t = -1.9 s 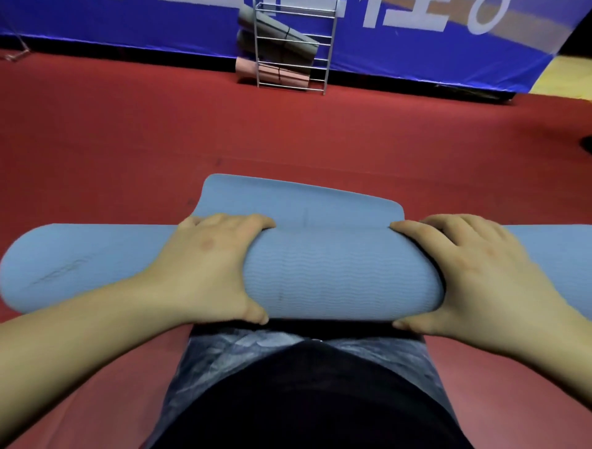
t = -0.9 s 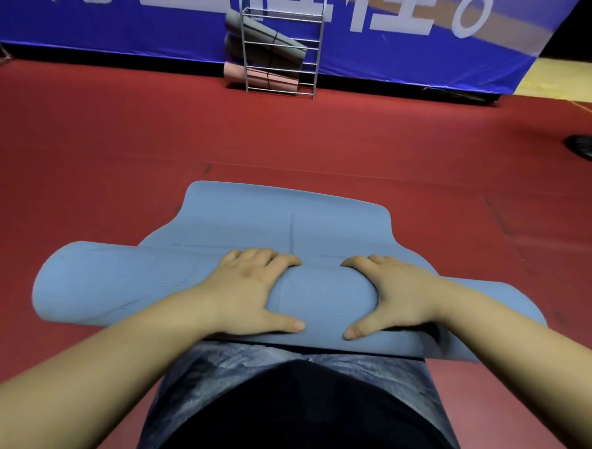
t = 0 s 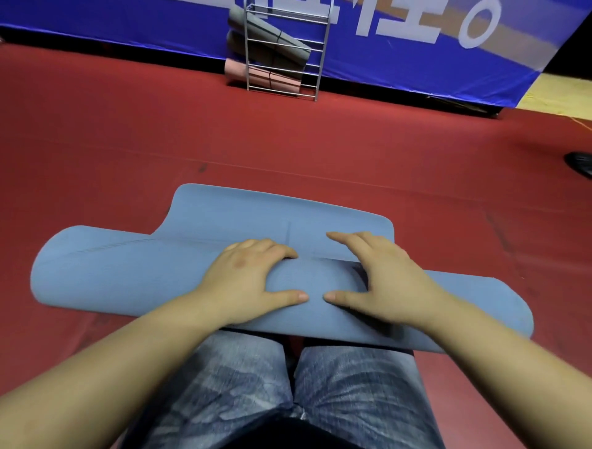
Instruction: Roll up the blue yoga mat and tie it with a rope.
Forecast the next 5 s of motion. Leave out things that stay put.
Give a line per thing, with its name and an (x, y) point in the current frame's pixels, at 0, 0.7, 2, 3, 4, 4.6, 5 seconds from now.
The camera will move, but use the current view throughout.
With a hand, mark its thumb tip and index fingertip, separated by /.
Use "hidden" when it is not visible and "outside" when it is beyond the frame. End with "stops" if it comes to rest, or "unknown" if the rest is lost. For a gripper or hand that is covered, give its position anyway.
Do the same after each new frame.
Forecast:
blue yoga mat: (296, 282) (292, 258) (298, 237) (303, 234) (293, 320) (290, 291) (290, 277)
left hand: (311, 294)/(301, 255) (303, 266)/(288, 249) (319, 232)/(311, 196) (280, 252)/(296, 198) (280, 353)/(299, 266) (294, 328)/(305, 242) (306, 309)/(314, 232)
right hand: (321, 295)/(327, 232) (316, 270)/(328, 233) (318, 272)/(326, 214) (345, 275)/(350, 216) (338, 411)/(355, 298) (315, 355)/(339, 273) (320, 306)/(331, 232)

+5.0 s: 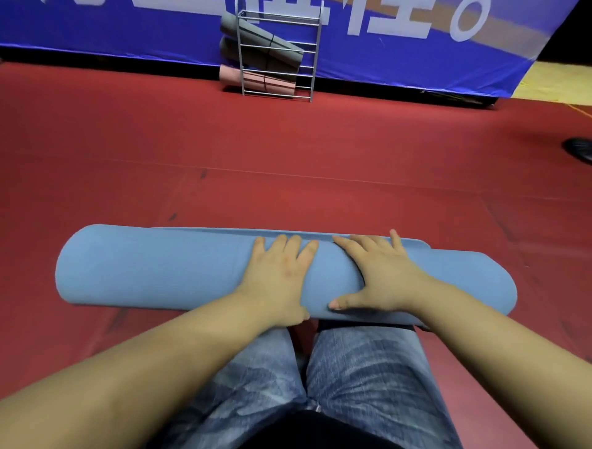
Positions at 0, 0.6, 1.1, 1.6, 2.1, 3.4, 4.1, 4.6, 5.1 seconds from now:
blue yoga mat: (296, 275) (298, 256) (299, 242) (300, 232) (296, 273) (289, 254) (297, 228) (294, 224) (304, 218)
left hand: (314, 305)/(317, 230) (319, 268)/(308, 220) (309, 271)/(286, 208) (291, 263)/(295, 189) (285, 318)/(284, 234) (321, 289)/(317, 218) (310, 260)/(318, 188) (308, 248)/(319, 189) (309, 247)/(319, 180)
right hand: (327, 301)/(333, 230) (327, 282)/(330, 219) (325, 274)/(326, 206) (348, 282)/(350, 207) (367, 322)/(366, 240) (336, 288)/(328, 213) (332, 255)/(323, 189) (322, 243)/(317, 260) (326, 218)/(322, 227)

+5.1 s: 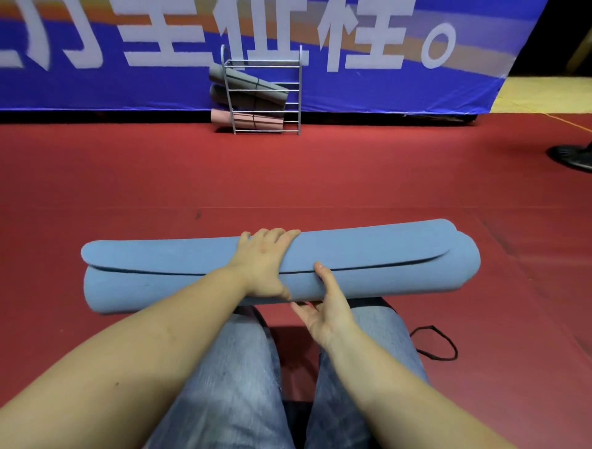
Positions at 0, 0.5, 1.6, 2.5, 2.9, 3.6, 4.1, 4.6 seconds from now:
blue yoga mat: (287, 265) (351, 113) (303, 225) (306, 236) (297, 227) (290, 232) (298, 242) (290, 232)
left hand: (294, 294)/(299, 226) (324, 169)/(306, 113) (313, 240)/(281, 228) (312, 260)/(278, 239) (308, 260)/(277, 237) (304, 261)/(277, 238) (303, 263)/(276, 238) (308, 243)/(270, 218)
right hand: (307, 263)/(306, 270) (310, 156)/(361, 147) (294, 248)/(311, 240) (278, 134)/(288, 131) (274, 147)/(289, 135) (266, 162)/(284, 154) (265, 142)/(286, 124) (264, 179)/(282, 168)

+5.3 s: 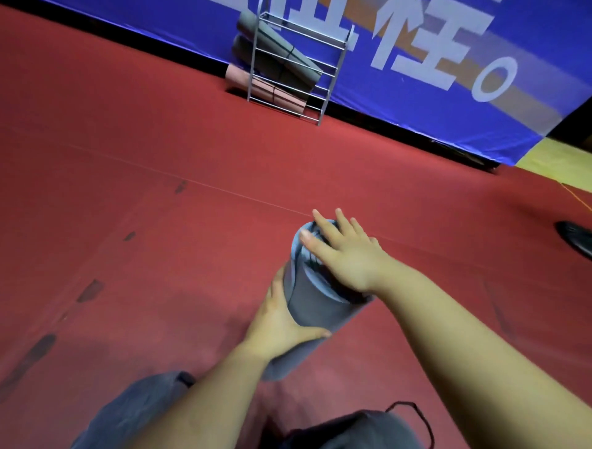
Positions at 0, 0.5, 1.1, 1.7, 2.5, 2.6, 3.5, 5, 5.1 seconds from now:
blue yoga mat: (313, 305) (322, 306) (309, 311) (292, 291) (244, 346) (244, 347) (247, 340) (314, 338) (315, 338)
black rope loop: (413, 421) (413, 421) (413, 421) (413, 421) (413, 421) (413, 421) (378, 361) (386, 296) (385, 299)
left hand: (332, 334)/(287, 261) (339, 333)/(289, 265) (337, 339)/(284, 266) (342, 333)/(310, 245) (345, 369)/(348, 321) (345, 372)/(348, 326) (339, 382)/(337, 326) (342, 263)/(323, 289) (349, 257)/(325, 291)
right hand: (301, 233)/(311, 204) (344, 195)/(359, 191) (310, 220)/(326, 202) (371, 272)/(373, 254) (368, 361)/(361, 366) (368, 375)/(371, 375) (376, 358)/(372, 355) (366, 299)/(372, 268) (366, 303)/(364, 278)

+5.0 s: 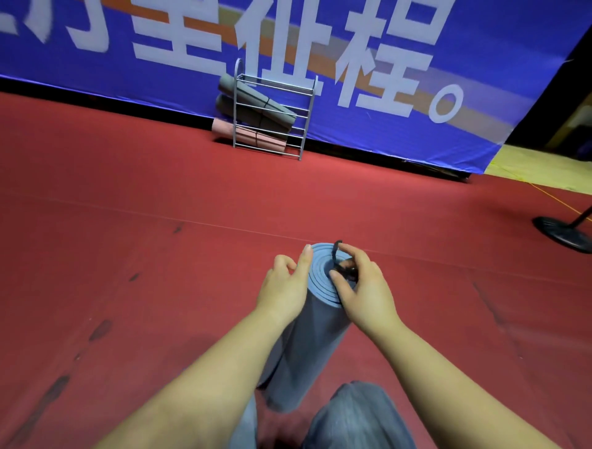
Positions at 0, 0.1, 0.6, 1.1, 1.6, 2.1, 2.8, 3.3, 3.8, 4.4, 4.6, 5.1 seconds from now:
blue yoga mat: (307, 333) (308, 333) (308, 333) (307, 332) (308, 335) (311, 330) (314, 316) (314, 316) (314, 316) (308, 298) (310, 297) (305, 294)
black rope loop: (340, 264) (338, 264) (330, 274) (319, 284) (327, 287) (332, 336) (323, 318) (318, 321) (306, 329) (300, 330) stops
left hand: (307, 247)/(298, 271) (312, 242)/(299, 272) (320, 264)/(301, 266) (296, 261)/(291, 266) (325, 263)/(297, 268) (323, 260)/(294, 268) (287, 274)/(290, 272) (284, 300)/(287, 297) (268, 315)/(276, 309) (271, 298)/(277, 304) (268, 280)/(270, 289) (278, 283)/(285, 287)
right hand: (332, 274)/(333, 250) (332, 277)/(327, 258) (315, 294)/(304, 282) (319, 289)/(320, 274) (326, 292)/(332, 290) (335, 351)/(332, 351) (356, 298)/(357, 302) (348, 301)/(351, 305) (332, 318)/(333, 320) (323, 314)/(317, 300) (330, 287)/(317, 296) (329, 292)/(326, 309)

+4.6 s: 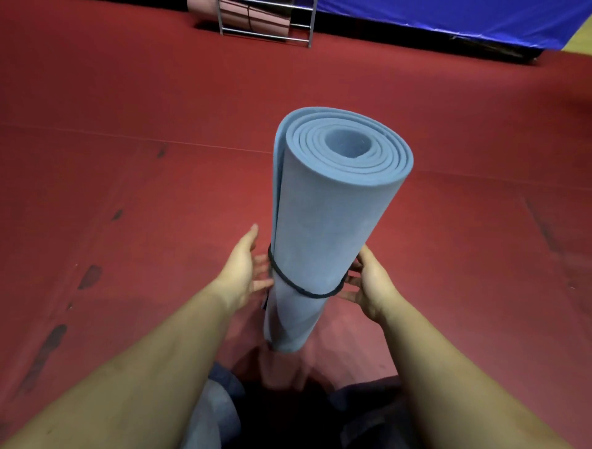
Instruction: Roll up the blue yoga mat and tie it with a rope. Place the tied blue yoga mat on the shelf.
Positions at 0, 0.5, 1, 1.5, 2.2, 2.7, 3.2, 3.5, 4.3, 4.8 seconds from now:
blue yoga mat: (322, 245) (316, 242) (323, 238) (323, 238) (325, 229) (342, 205) (327, 275) (316, 294) (314, 292) (333, 220)
black rope loop: (308, 293) (307, 294) (315, 297) (312, 303) (316, 296) (322, 251) (325, 274) (326, 295) (327, 292) (351, 221)
left hand: (259, 227)/(265, 237) (274, 230)/(285, 237) (280, 249)/(277, 258) (271, 274)/(279, 275) (306, 267)/(296, 253) (335, 236)/(311, 181) (326, 289)/(331, 251) (317, 310)/(330, 271) (288, 308)/(292, 261) (279, 245)/(287, 186)
right hand: (352, 234)/(333, 245) (350, 240)/(345, 264) (353, 260)/(358, 269) (346, 277)/(347, 283) (310, 276)/(337, 245) (355, 214)/(338, 224) (353, 268)/(330, 283) (354, 289)/(329, 300) (347, 312)/(350, 265) (393, 274)/(403, 217)

